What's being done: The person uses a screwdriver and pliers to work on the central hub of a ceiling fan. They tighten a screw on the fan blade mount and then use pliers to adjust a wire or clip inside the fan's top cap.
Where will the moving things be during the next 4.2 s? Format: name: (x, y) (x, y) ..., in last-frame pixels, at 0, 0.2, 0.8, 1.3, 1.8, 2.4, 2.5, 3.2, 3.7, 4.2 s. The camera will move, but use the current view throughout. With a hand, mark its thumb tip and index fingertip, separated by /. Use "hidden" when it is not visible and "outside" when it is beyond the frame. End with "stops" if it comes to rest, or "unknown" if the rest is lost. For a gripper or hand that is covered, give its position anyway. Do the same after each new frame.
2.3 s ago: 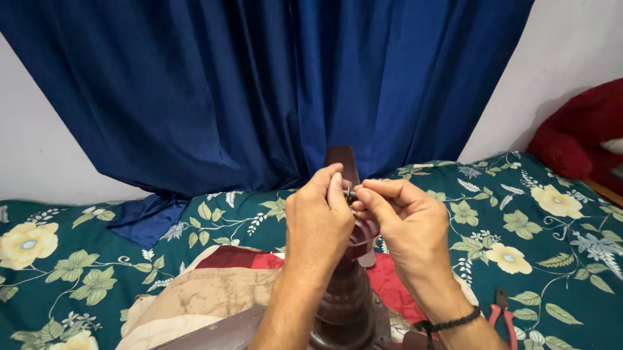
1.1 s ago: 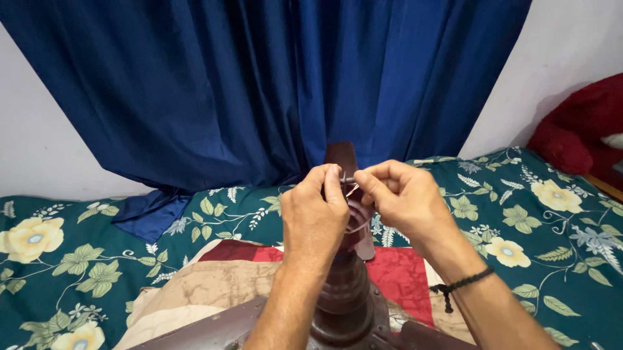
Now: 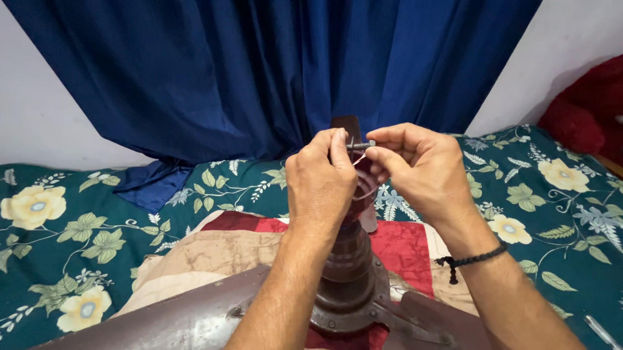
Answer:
red-handled pliers: (504, 269) (504, 269) (504, 269) (504, 269) (504, 269) hidden hidden hidden (594, 197) (498, 176)
metal bolt with nut: (357, 146) (360, 146) (353, 145) (352, 145) (358, 146) (402, 135) (402, 135) (402, 135) (402, 135) hidden
left hand: (340, 132)/(343, 133) (339, 132)/(342, 133) (341, 129)/(342, 128) (340, 129)/(341, 129) (339, 131)/(342, 130) (557, 209)/(530, 161) (588, 243)/(541, 199) (538, 220)/(499, 215) (471, 148)/(526, 148) (467, 133)/(457, 126)
right hand: (371, 150)/(368, 139) (372, 150)/(369, 138) (362, 132)/(363, 135) (367, 130)/(361, 151) (365, 138)/(364, 153) (503, 243)/(502, 249) (514, 265)/(522, 273) (509, 238)/(508, 249) (580, 215)/(545, 192) (492, 220)/(447, 199)

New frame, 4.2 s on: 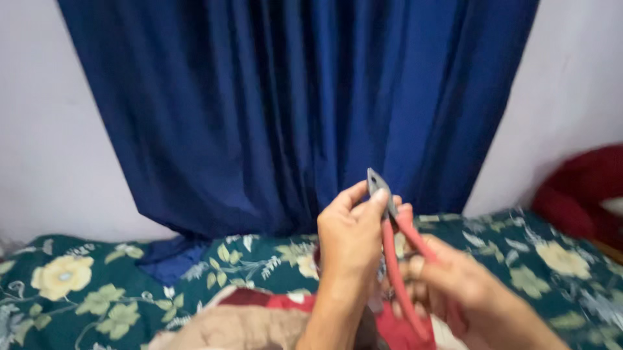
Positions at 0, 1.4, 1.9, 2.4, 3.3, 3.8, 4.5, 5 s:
red-handled pliers: (397, 233) (348, 236) (360, 239) (354, 238) (357, 249) (353, 236) (356, 243) (355, 236)
left hand: (387, 191)/(383, 183) (319, 190)/(312, 183) (295, 136)/(313, 164) (294, 143)/(314, 157) (307, 154)/(327, 173) (327, 166)/(321, 137) (314, 147)/(328, 174) (310, 164)/(331, 188)
right hand: (413, 267)/(382, 247) (356, 267)/(343, 269) (347, 222)/(351, 266) (348, 215)/(350, 272) (347, 223)/(367, 289) (330, 205)/(350, 273) (337, 207)/(363, 275) (363, 219)/(388, 275)

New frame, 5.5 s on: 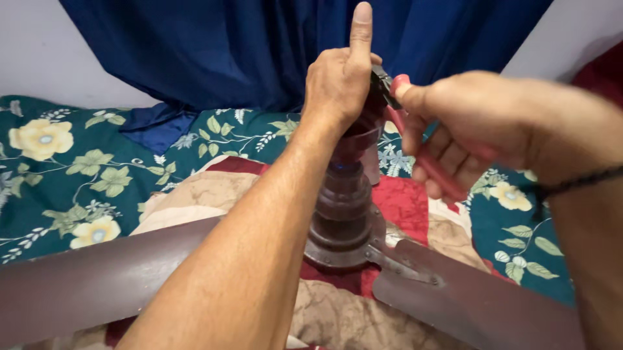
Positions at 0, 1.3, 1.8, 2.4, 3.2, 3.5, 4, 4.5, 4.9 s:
red-handled pliers: (403, 112) (396, 124) (402, 120) (398, 123) (410, 104) (397, 132) (396, 129) (396, 120) (404, 107)
left hand: (363, 12)/(374, 69) (349, 10)/(363, 52) (327, 6)/(328, 44) (330, 9)/(350, 65) (331, 10)/(352, 71) (329, 11)/(350, 74) (330, 13)/(349, 74) (327, 13)/(347, 75) (331, 19)/(350, 80)
right hand: (411, 96)/(423, 150) (381, 95)/(394, 170) (396, 88)/(409, 163) (396, 99)/(406, 168) (408, 93)/(434, 149) (389, 103)/(399, 177) (388, 100)/(401, 174) (399, 95)/(413, 170) (400, 90)/(427, 155)

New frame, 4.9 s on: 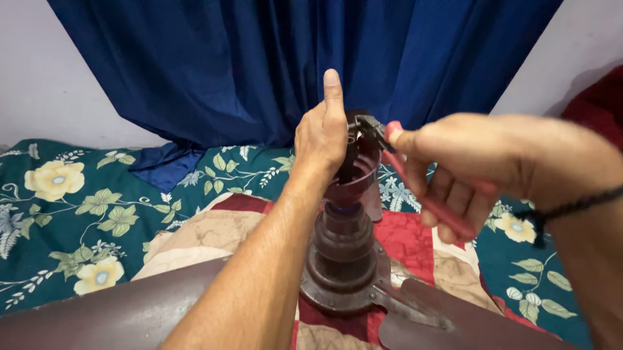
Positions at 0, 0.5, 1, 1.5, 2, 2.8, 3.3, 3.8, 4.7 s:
red-handled pliers: (399, 156) (402, 151) (395, 167) (397, 165) (397, 158) (395, 176) (394, 178) (391, 169) (398, 156)
left hand: (328, 75)/(348, 124) (326, 70)/(347, 118) (344, 86)/(353, 132) (341, 96)/(356, 134) (336, 97)/(350, 130) (318, 70)/(344, 111) (320, 72)/(345, 130) stops
right hand: (394, 139)/(424, 201) (400, 124)/(434, 192) (403, 151)/(413, 215) (402, 134)/(405, 184) (397, 128)/(410, 197) (401, 151)/(409, 231) (401, 154)/(410, 245) (396, 142)/(411, 240) (401, 121)/(437, 221)

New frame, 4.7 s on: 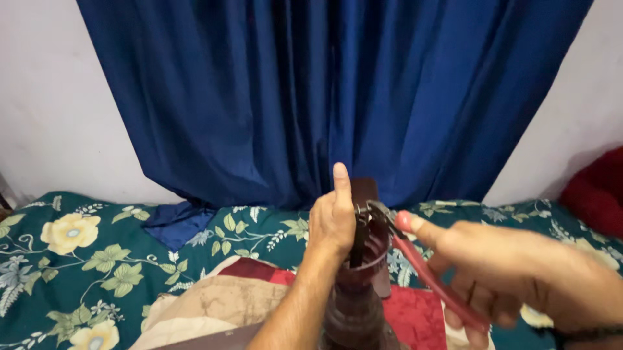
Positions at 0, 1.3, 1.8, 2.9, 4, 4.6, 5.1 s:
red-handled pliers: (407, 245) (425, 224) (426, 213) (410, 236) (411, 261) (407, 256) (410, 246)
metal bolt with nut: (361, 211) (373, 200) (367, 202) stops
left hand: (336, 167)/(357, 208) (328, 150)/(357, 176) (262, 171)/(309, 176) (344, 198)/(305, 181) (374, 314)/(343, 213) (367, 305)/(341, 218) (365, 301)/(341, 218)
right hand: (409, 214)/(449, 315) (377, 191)/(386, 196) (346, 194)/(374, 186) (418, 219)/(423, 270) (411, 238)/(423, 294) (406, 234)/(425, 305) (405, 224)/(434, 294)

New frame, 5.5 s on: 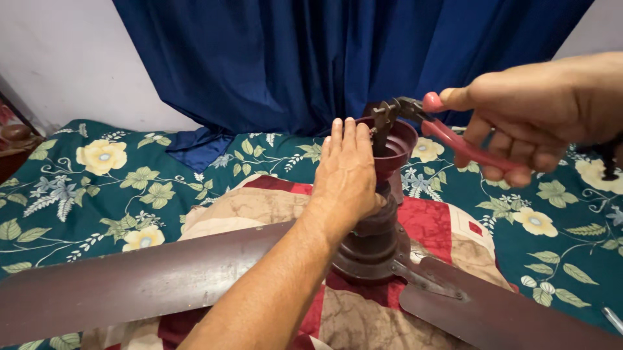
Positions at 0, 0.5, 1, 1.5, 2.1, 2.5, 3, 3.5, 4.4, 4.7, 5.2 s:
red-handled pliers: (436, 124) (429, 138) (422, 149) (424, 155) (422, 152) (418, 144) (423, 145) (434, 146) (420, 153) (425, 152) (441, 140)
left hand: (380, 200)/(359, 122) (380, 200)/(360, 123) (378, 196)/(358, 122) (379, 196)/(360, 121) (386, 144)/(369, 117) (389, 121)/(382, 110) (388, 108)/(387, 101) (402, 103)/(393, 108) (394, 96)/(385, 109) (403, 92)/(392, 109) (401, 92)/(394, 119)
right hand: (440, 99)/(475, 160) (439, 114)/(440, 174) (422, 128)/(420, 185) (436, 137)/(435, 207) (450, 192)/(436, 195) (432, 175)/(419, 179) (434, 175)/(423, 182) (467, 174)/(434, 145) (429, 171)/(428, 191) (437, 151)/(422, 175) (462, 182)/(456, 141)

